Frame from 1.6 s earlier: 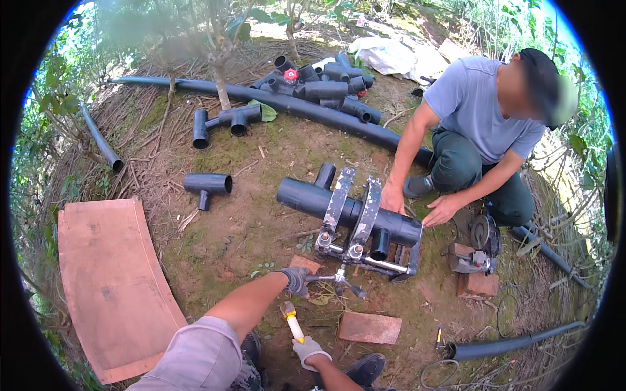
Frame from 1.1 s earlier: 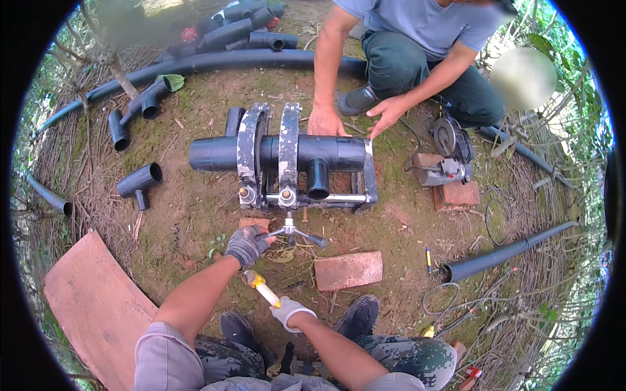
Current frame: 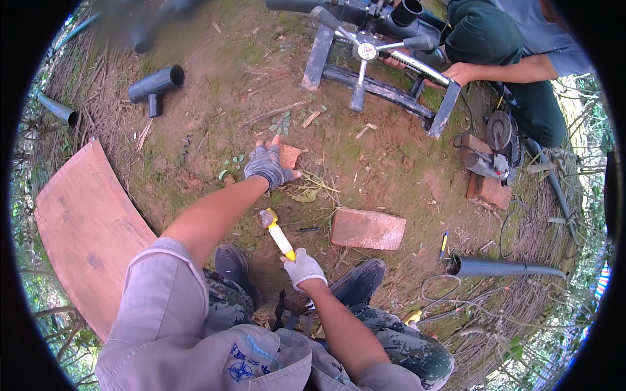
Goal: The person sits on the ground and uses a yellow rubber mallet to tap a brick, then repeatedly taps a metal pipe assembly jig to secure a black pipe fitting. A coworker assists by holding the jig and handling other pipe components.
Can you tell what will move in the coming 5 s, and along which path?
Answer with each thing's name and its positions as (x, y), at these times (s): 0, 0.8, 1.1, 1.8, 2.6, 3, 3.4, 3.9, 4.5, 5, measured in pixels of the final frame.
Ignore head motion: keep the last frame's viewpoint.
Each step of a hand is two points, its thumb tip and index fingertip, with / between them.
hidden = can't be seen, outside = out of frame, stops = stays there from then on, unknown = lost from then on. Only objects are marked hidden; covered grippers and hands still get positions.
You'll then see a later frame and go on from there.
yellow-headed hammer: (280, 238) (323, 170) (308, 154) (317, 118) (356, 176) (324, 151) (307, 197) (325, 170) (323, 153) (336, 104)
small broken red brick: (285, 157) (218, 210) stops
left hand: (294, 167)/(274, 134) (225, 229)/(205, 195) (224, 232)/(206, 198) stops
right hand: (282, 258)/(296, 258) (305, 187)/(316, 187) (306, 183)/(316, 184) (293, 160)/(303, 162) (315, 187)/(319, 175) (317, 186)/(325, 189) (306, 216)/(317, 223) (301, 187)/(308, 186) (283, 180)/(295, 170) (289, 169)/(296, 163)

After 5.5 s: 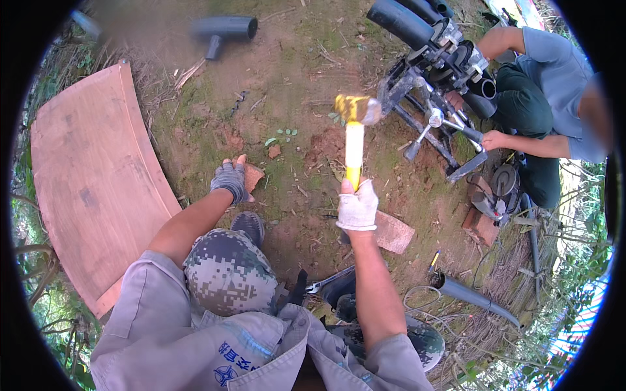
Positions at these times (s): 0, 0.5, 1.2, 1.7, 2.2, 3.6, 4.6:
yellow-headed hammer: (354, 145) (338, 185) (358, 170) (343, 173) (333, 242) (349, 166) (348, 155)
small broken red brick: (247, 176) (248, 177) (246, 176) (246, 174) (338, 152) (325, 154) (325, 154)
left hand: (252, 201)/(241, 156) (252, 200)/(242, 155) (252, 201)/(239, 155) (253, 197)/(240, 155) (338, 174)/(334, 132) (265, 181)/(259, 172) (251, 181)/(244, 173)
right hand: (343, 182)/(351, 186) (334, 210)/(340, 219) (346, 196)/(352, 203) (327, 200)/(334, 208) (316, 263)/(323, 265) (331, 184)/(336, 187) (333, 182)/(339, 187)

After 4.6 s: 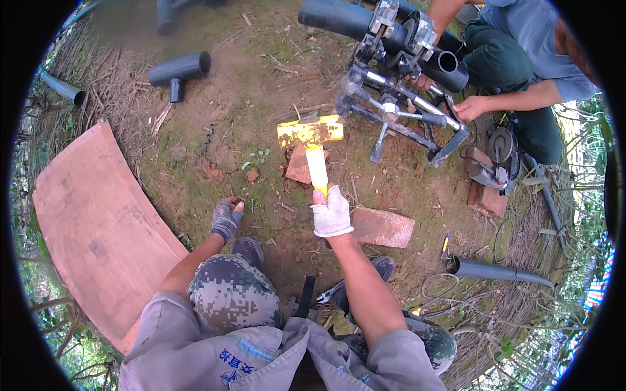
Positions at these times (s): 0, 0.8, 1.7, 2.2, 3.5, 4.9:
yellow-headed hammer: (316, 164) (301, 208) (304, 259) stops
metal clamp jig with black pipe fittings: (397, 76) (397, 76) (405, 88) (392, 101) (379, 119) (380, 117)
left hand: (242, 206)/(235, 200) (239, 200)/(233, 197) (382, 66)/(362, 52) (359, 88)/(347, 75) (340, 107)/(329, 88) (339, 117)/(314, 88)
right hand: (313, 193)/(323, 197) (302, 229)/(311, 235) (450, 140)/(442, 143) (443, 144)/(431, 151) (428, 156)/(422, 161) (433, 147)/(428, 154)

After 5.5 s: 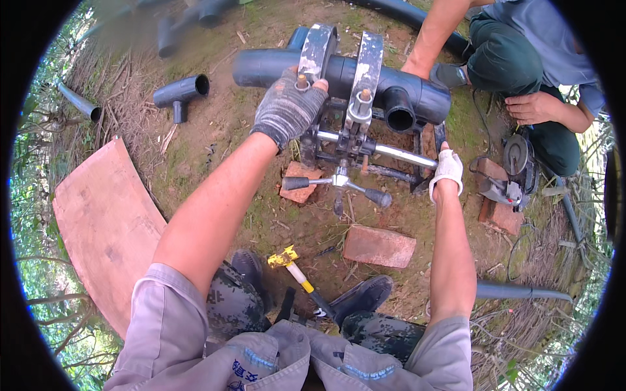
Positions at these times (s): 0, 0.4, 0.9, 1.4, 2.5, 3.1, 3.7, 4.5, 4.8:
yellow-headed hammer: (297, 274) (297, 274) (297, 274) (290, 261) (349, 213) (325, 177) (340, 168) (331, 202) (326, 158)
small broken red brick: (300, 182) (300, 182) (304, 183) (234, 208) (229, 209) stops
metal clamp jig with black pipe fittings: (360, 117) (373, 86) (365, 63) stops
left hand: (329, 82)/(308, 75) (283, 75)/(279, 77) (300, 205)/(313, 165) (240, 223)/(233, 182) (298, 346)/(312, 312) (305, 348)/(316, 316) (310, 355)/(324, 321) (311, 349)/(321, 316) (309, 350)/(320, 316)
right hand: (449, 144)/(442, 150) (456, 115)/(454, 117) (351, 246)/(353, 245) (286, 273)/(292, 274) (327, 212)/(341, 211) (306, 195)/(319, 187) (313, 191)/(321, 187) (332, 222)/(336, 232) (312, 202)/(322, 200)

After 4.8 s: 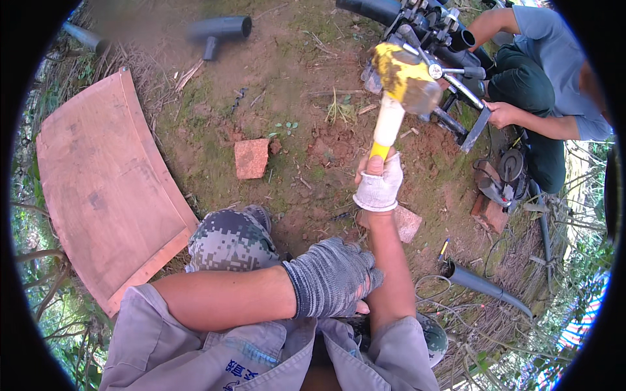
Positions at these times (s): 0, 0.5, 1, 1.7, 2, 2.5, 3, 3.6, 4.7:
yellow-headed hammer: (388, 123) (349, 151) (340, 164) (340, 144) (376, 147) (375, 122) (344, 144) (353, 139) (354, 159)
left hand: (362, 308)/(368, 273) (365, 305)/(361, 273) (354, 305)/(351, 278) (360, 305)/(362, 275) (357, 318)/(359, 286) (361, 320)/(372, 282) (361, 310)/(358, 280) (364, 311)/(364, 275) (362, 306)/(361, 274)
right hand: (369, 160)/(368, 162) (343, 182)/(348, 190) (334, 185)/(337, 196) (338, 171)/(344, 179) (349, 159)/(352, 160) (355, 156)/(358, 161) (339, 174)/(344, 182) (348, 169)/(356, 176) (349, 180)/(351, 191)

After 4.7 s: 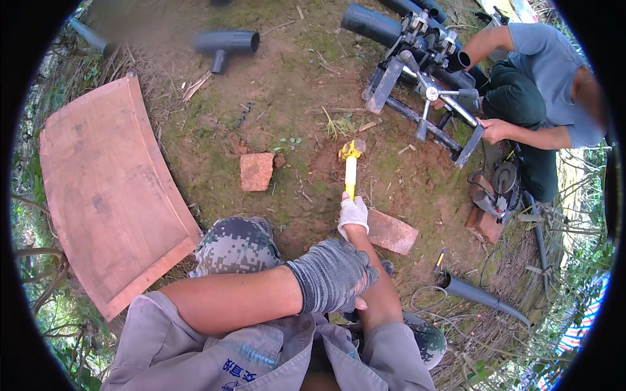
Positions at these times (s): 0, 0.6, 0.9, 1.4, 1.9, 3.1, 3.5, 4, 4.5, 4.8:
yellow-headed hammer: (350, 173) (343, 195) (324, 241) (319, 244) (374, 175) (357, 155) (339, 170) (329, 194) (327, 247) (327, 247)
small broken red brick: (256, 171) (256, 171) (254, 170) (331, 159) stops
metal clamp jig with black pipe fittings: (431, 72) (431, 72) (431, 72) (431, 72) (431, 72) (431, 72) (431, 72) (431, 72) (431, 72) (418, 116)
left hand: (362, 310)/(360, 280) (308, 201)/(311, 152) (246, 197)/(256, 152) (314, 176)/(339, 143) (302, 179)/(305, 142) (277, 200)/(277, 178) (274, 196)/(273, 173) (287, 165)/(283, 141) (381, 61)/(361, 54) (378, 60)/(370, 71)
right hand: (346, 194)/(347, 204) (331, 217)/(335, 227) (312, 258)/(320, 265) (305, 259)/(312, 266) (358, 196)/(360, 198) (347, 177)/(351, 183) (336, 185)/(342, 194) (320, 211)/(321, 218) (348, 235)/(355, 229) (441, 195)/(440, 197)

